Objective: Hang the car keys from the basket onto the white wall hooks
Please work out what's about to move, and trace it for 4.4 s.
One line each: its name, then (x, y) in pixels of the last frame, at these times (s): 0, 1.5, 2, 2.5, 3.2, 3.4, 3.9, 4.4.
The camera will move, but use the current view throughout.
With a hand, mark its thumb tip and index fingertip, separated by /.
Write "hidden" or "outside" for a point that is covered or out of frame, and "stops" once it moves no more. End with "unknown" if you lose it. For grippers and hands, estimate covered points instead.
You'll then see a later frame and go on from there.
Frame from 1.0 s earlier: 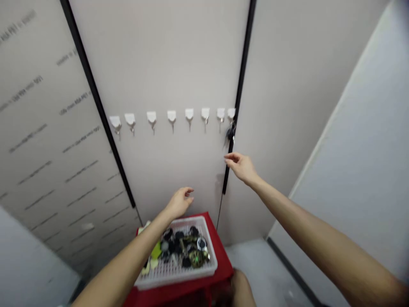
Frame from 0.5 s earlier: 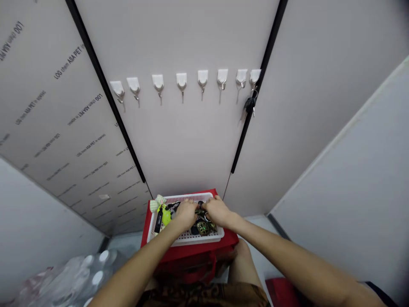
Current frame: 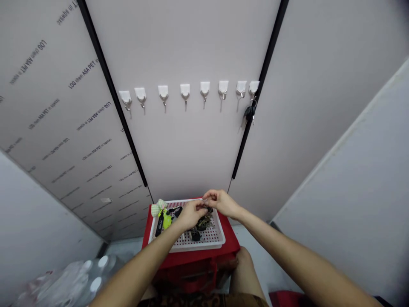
keys with round gold charm: (204, 217) (204, 198) (243, 110) (234, 121) stops
dark keys with metal clasp: hidden hidden hidden hidden hidden hidden (197, 226) (206, 195)
left hand: (206, 211)/(210, 209) (203, 173)/(205, 176) (242, 129)/(242, 117) (207, 169)/(208, 161) (188, 215)/(191, 214) (187, 217)/(191, 216) (189, 219)/(195, 217) (205, 185)/(206, 183)
right hand: (206, 204)/(204, 202) (207, 180)/(203, 185) (250, 90)/(242, 97) (243, 110)/(239, 110) (198, 213)/(197, 213) (197, 212)/(195, 212) (202, 213)/(199, 214) (205, 171)/(206, 166)

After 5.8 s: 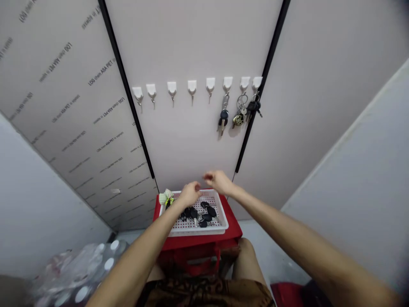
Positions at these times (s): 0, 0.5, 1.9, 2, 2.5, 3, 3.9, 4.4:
keys with black oval fob: hidden (203, 205) (209, 104) (208, 111) stops
small black key set: hidden hidden hidden hidden hidden (196, 209) (197, 116) (193, 106)
left hand: (201, 193)/(202, 188) (199, 206)/(203, 202) (211, 114)/(211, 108) (208, 125)/(208, 119) (191, 212)/(195, 208) (197, 213)/(195, 208) (196, 123)/(196, 122) (190, 117)/(191, 112)
right hand: (208, 180)/(203, 178) (208, 205)/(207, 207) (214, 93)/(211, 95) (214, 96)/(210, 97) (201, 205)/(198, 204) (202, 204)/(200, 208) (198, 108)/(197, 112) (198, 96)/(193, 97)

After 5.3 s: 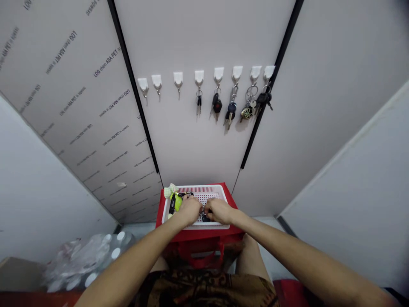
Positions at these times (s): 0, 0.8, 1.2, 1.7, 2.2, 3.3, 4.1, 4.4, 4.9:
black keys on ring: (204, 214) (193, 140) (176, 98) (179, 106) stops
black and silver key bunch: hidden (189, 207) (189, 207) (189, 207) hidden (193, 202) (169, 132) (160, 115) (155, 100)
left hand: (200, 211)/(200, 214) (190, 141)/(192, 139) (176, 105)/(175, 96) (176, 155)/(179, 149) (183, 198)/(188, 198) (166, 190)/(176, 190) (165, 126)/(164, 122) (154, 118)/(156, 109) (152, 108)/(151, 100)
right hand: (210, 215)/(207, 216) (195, 129)/(195, 130) (181, 88)/(177, 86) (191, 153)/(186, 151) (188, 208)/(187, 200) (200, 196)/(198, 201) (170, 123)/(170, 126) (160, 106)/(161, 111) (157, 87)/(156, 91)

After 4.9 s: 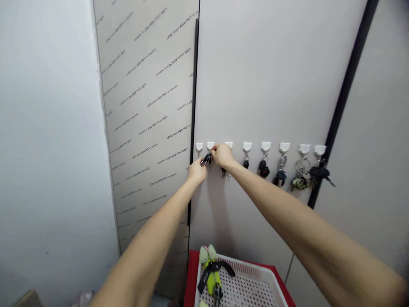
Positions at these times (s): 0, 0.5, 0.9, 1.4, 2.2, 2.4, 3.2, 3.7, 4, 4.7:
strap keychain with yellow-green tag: (213, 278) (213, 278) (220, 284) (223, 270) (222, 243) (208, 213) (199, 198) (207, 192) (207, 192) (206, 201)
left hand: (205, 166)/(204, 159) (211, 250)/(212, 242) (217, 271)/(218, 260) (220, 254)/(220, 252) (216, 212)/(219, 210) (208, 181)/(211, 181) (197, 172)/(198, 172) (223, 204)/(205, 180) (268, 193)/(236, 156) (207, 189)/(194, 176)
right hand: (212, 152)/(210, 153) (223, 241)/(218, 240) (228, 276)/(221, 267) (231, 269)/(227, 265) (221, 202)/(217, 200) (211, 169)/(207, 161) (201, 164)/(199, 162) (254, 207)/(262, 182) (284, 199)/(313, 161) (253, 202)/(245, 194)

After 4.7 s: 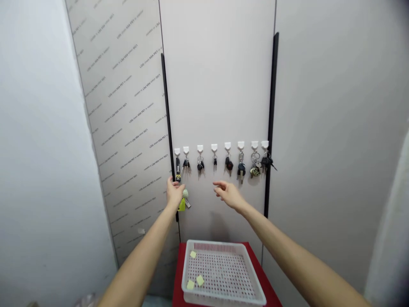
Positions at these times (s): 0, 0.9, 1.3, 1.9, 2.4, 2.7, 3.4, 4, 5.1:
keys with black oval fob: (229, 164) (229, 164) (229, 164) (229, 164) (229, 164) (229, 164) (230, 150) (243, 154) (234, 161)
small black key set: (215, 161) (215, 161) (215, 161) (215, 161) (215, 161) (215, 161) (215, 161) (215, 150) (225, 186)
black keys on ring: (201, 165) (191, 157) (189, 160) (185, 166) (222, 262) (219, 260) hidden hidden hidden
black and silver key bunch: (187, 165) (186, 159) (178, 155) (181, 166) (214, 258) (219, 253) stops
strap keychain with yellow-green tag: (181, 194) (176, 186) (174, 183) (183, 205) (194, 230) (201, 240) (195, 254) stops
right hand: (215, 189)/(211, 184) (188, 151)/(185, 154) (175, 149)/(176, 150) (186, 168)/(185, 164) (227, 262)/(219, 259) (231, 181)/(231, 174) (230, 150)/(229, 152) (241, 154)/(238, 154) (234, 166)/(233, 164)

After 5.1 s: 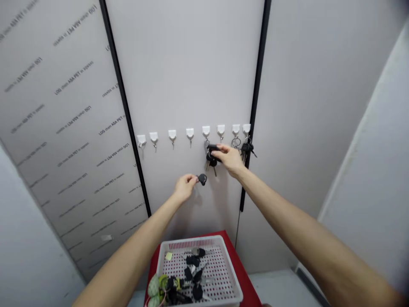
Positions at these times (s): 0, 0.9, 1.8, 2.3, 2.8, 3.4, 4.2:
bunch of black-headed keys: (247, 148) (247, 148) (255, 135) (220, 250) (206, 254) stops
keys with round gold charm: (237, 147) (237, 147) (250, 149) (208, 276) (207, 283) stops
left hand: (197, 179)/(199, 185) (205, 254)/(209, 259) (244, 146)/(244, 144) (207, 250)/(210, 246) (180, 173)/(189, 195) (188, 194)/(194, 216) (204, 270)/(206, 260)
right hand: (212, 155)/(211, 153) (219, 241)/(215, 237) (254, 140)/(248, 140) (224, 251)/(217, 246) (208, 173)/(207, 197) (205, 192)/(206, 215) (209, 253)/(207, 251)

